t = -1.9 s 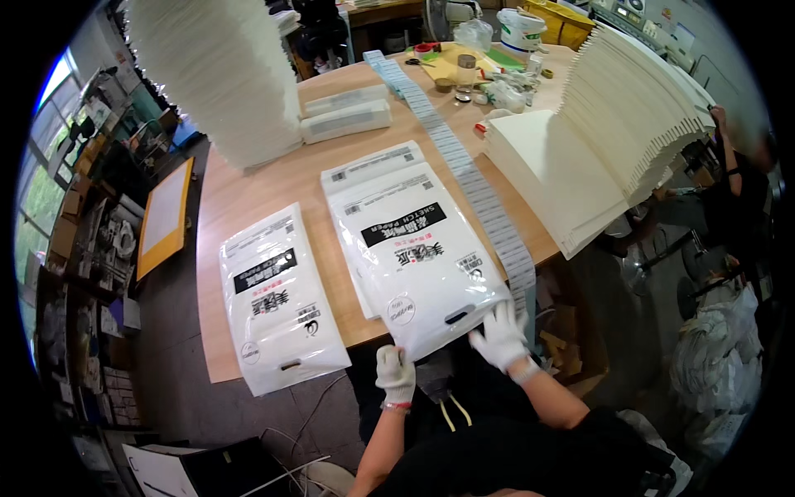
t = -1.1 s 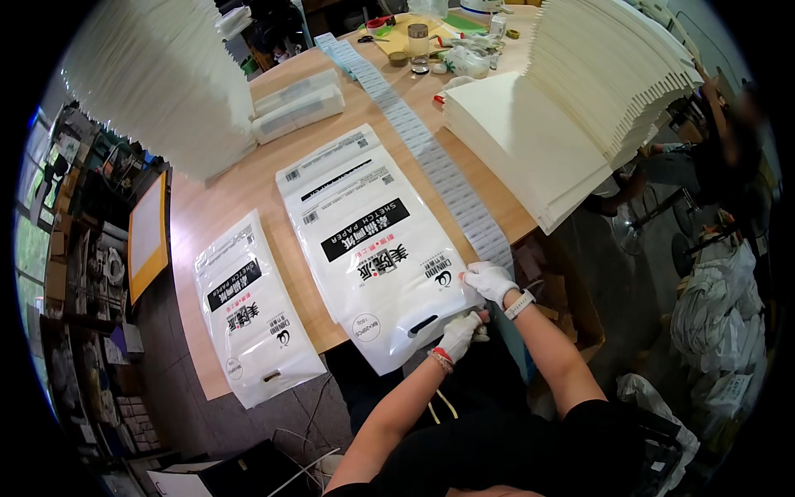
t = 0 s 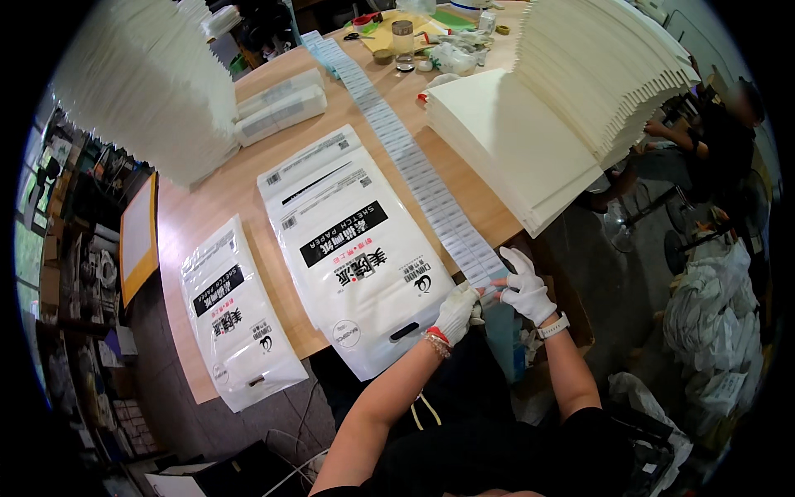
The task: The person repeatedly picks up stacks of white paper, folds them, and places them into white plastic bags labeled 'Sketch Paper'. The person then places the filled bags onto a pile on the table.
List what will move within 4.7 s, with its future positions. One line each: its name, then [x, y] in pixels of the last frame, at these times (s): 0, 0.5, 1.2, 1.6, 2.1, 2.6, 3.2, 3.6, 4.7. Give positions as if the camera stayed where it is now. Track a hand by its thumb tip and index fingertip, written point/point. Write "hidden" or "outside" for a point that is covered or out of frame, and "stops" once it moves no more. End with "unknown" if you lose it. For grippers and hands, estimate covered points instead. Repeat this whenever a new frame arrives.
white Sketch Paper bag: [365, 266] [365, 266] [365, 266] [365, 266] [367, 263] [244, 290] [231, 311] stops
stack of white paper sheets: hidden hidden hidden hidden hidden hidden [504, 144] [514, 137] [471, 250]
long blue strip of barcode labels: [420, 174] [407, 161] [392, 139] stops
left hand: [480, 288]/[484, 286] [469, 299]/[460, 291] [361, 380]/[357, 377] [368, 374]/[362, 369] [366, 360]/[370, 365] [228, 393]/[224, 378] [265, 417]/[264, 416] [364, 357]/[365, 355] [420, 295]/[403, 276]
right hand: [505, 292]/[497, 279] [481, 270]/[475, 265] [308, 213]/[309, 212] [306, 214]/[308, 212] [360, 215]/[364, 205] [325, 317]/[330, 311] [418, 301]/[423, 297] [528, 200]/[530, 174] [482, 285]/[485, 276]

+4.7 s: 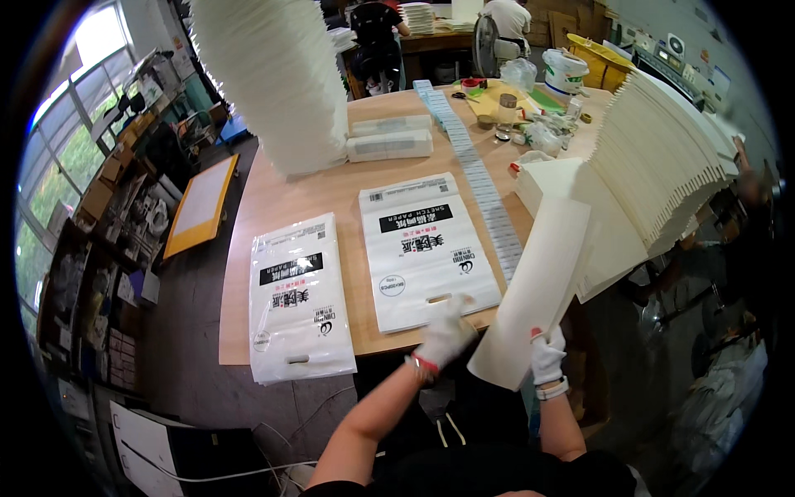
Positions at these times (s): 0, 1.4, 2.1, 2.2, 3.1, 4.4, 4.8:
white Sketch Paper bag: [425, 246] [458, 204] [439, 278] [428, 278] [437, 291] stops
stack of white paper sheets: [534, 292] [474, 255] hidden hidden hidden hidden hidden
left hand: [480, 326]/[468, 307] [443, 319]/[430, 297] [444, 355]/[450, 351] [437, 367]/[434, 361] [449, 377]/[447, 367] [387, 404]/[391, 403] [397, 384]/[401, 384]
right hand: [532, 329]/[536, 322] [483, 262]/[491, 254] [458, 337]/[457, 330] [442, 335]/[443, 329] [538, 322]/[545, 322] [394, 232]/[395, 234] [395, 231]/[396, 233]

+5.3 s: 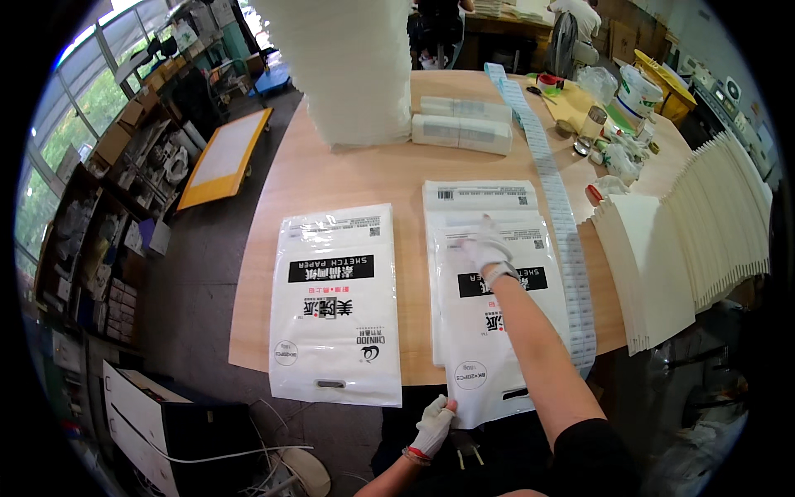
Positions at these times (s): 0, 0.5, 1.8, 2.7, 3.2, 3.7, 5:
white Sketch Paper bag: [497, 313] [448, 311] [335, 298] stops
white Sketch Paper bag: [479, 198] [479, 198] [479, 198] [479, 198] [479, 198] [483, 245] [516, 277]
stack of white paper sheets: hidden [654, 278] [647, 273] [626, 374] [609, 355] [539, 376] [523, 388]
left hand: [454, 400]/[454, 409] [384, 405]/[375, 388] unknown
right hand: [469, 236]/[475, 224] [502, 364]/[496, 356] [643, 348]/[654, 330] [649, 383]/[642, 385] [594, 389]/[600, 378] [548, 383]/[553, 370] [509, 323]/[519, 299]

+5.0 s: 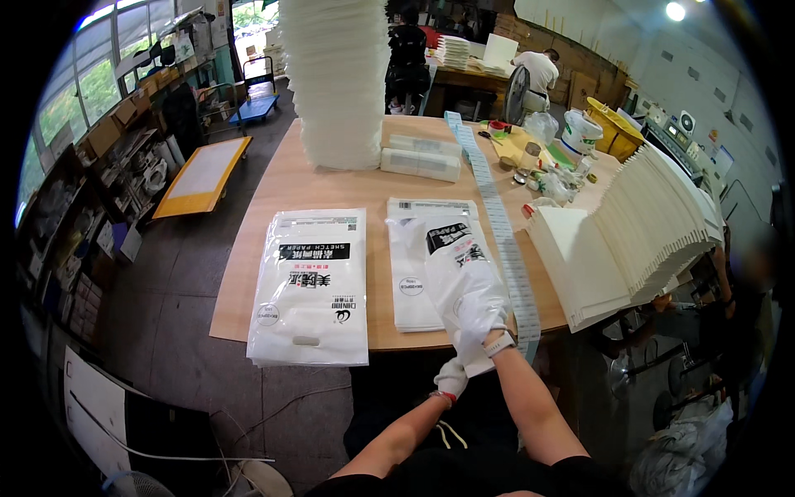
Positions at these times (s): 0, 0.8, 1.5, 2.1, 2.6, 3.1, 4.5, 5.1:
white Sketch Paper bag: [465, 271] [452, 290] [461, 302] [448, 307] [448, 307] [448, 307] [448, 307] [453, 303]
long blue strip of barcode labels: [496, 214] [496, 214] [496, 214] [496, 214] [496, 214] [524, 236] [499, 215] [499, 215]
left hand: [468, 363]/[465, 359] [408, 367]/[408, 365] [408, 379]/[405, 365] [386, 378]/[385, 377] [485, 362]/[483, 357] [527, 345]/[526, 349] [401, 396]/[394, 392] [414, 370]/[419, 369]
right hand: [459, 297]/[467, 280] [445, 355]/[442, 342] [507, 384]/[514, 376] [511, 380]/[512, 380] [531, 353]/[538, 338] [542, 354]/[542, 349] [419, 249]/[420, 251] [489, 291]/[492, 292]

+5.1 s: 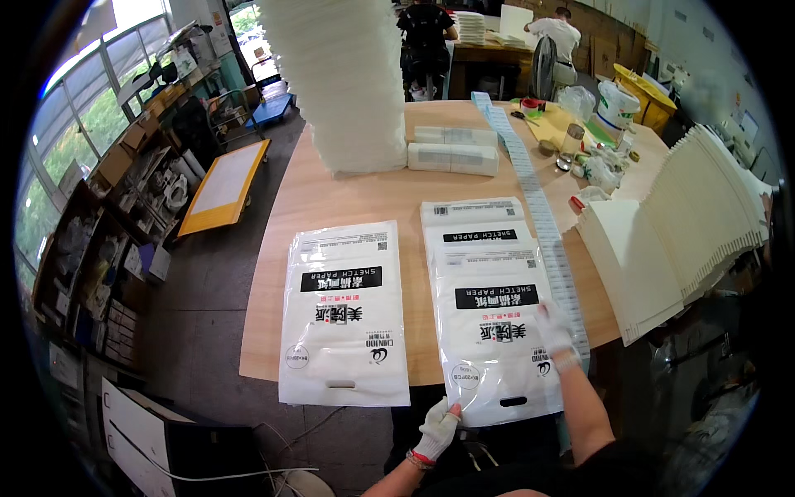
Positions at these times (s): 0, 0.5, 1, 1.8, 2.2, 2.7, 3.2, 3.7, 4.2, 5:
white Sketch Paper bag: [499, 326] [354, 306] [341, 312] stops
white Sketch Paper bag: [475, 222] [475, 222] [475, 222] [475, 222] [475, 222] [475, 222] [486, 249] [534, 246] [514, 256] [498, 312]
white Sketch Paper bag: hidden hidden hidden hidden hidden hidden hidden [462, 257] [433, 247] [433, 247]
stack of white paper sheets: hidden [635, 269] [635, 269] [617, 324] [588, 335] [574, 345] [529, 353] [537, 339] hidden hidden
left hand: [457, 405]/[462, 400] [289, 378]/[295, 364] [299, 405]/[305, 404] [587, 362]/[589, 358] [564, 413]/[573, 374] [508, 305]/[498, 310] [556, 282]/[544, 284] [500, 352]/[492, 322] [521, 350]/[520, 349] [500, 399]/[500, 388]
right hand: [538, 310]/[540, 308] [416, 353]/[416, 351] [516, 361]/[515, 360] [613, 381]/[616, 380] [576, 380]/[577, 369] [584, 397]/[589, 385] [525, 333]/[536, 318] [543, 300]/[554, 288] [522, 276]/[532, 266] [510, 382]/[509, 372]

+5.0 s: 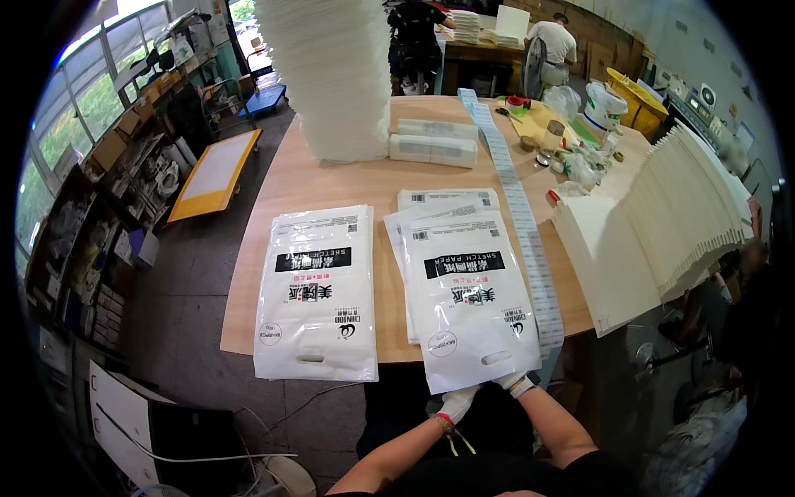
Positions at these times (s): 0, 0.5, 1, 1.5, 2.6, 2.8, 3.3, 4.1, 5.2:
white Sketch Paper bag: [472, 298] [465, 310] [465, 310] [465, 310] [465, 310] [463, 311] [469, 313] [322, 286] [322, 286]
stack of white paper sheets: hidden hidden hidden hidden hidden hidden [607, 261] [607, 261] [570, 337]
long blue strip of barcode labels: [520, 211] [520, 211] [550, 234] [530, 224] [524, 219] stops
left hand: [473, 383]/[473, 373] [419, 411]/[420, 406] [537, 332]/[535, 338] [537, 343]/[536, 343] [420, 399]/[414, 394] [433, 396]/[432, 399] [425, 370]/[432, 363] [278, 390]/[278, 386] [534, 386]/[535, 352]
right hand: [482, 366]/[481, 356] [557, 363]/[560, 366] [564, 342]/[562, 338] [555, 313]/[552, 304] [429, 247]/[430, 245] [423, 246]/[431, 238] [512, 353]/[510, 351] [490, 335]/[492, 335] [581, 371]/[573, 367]

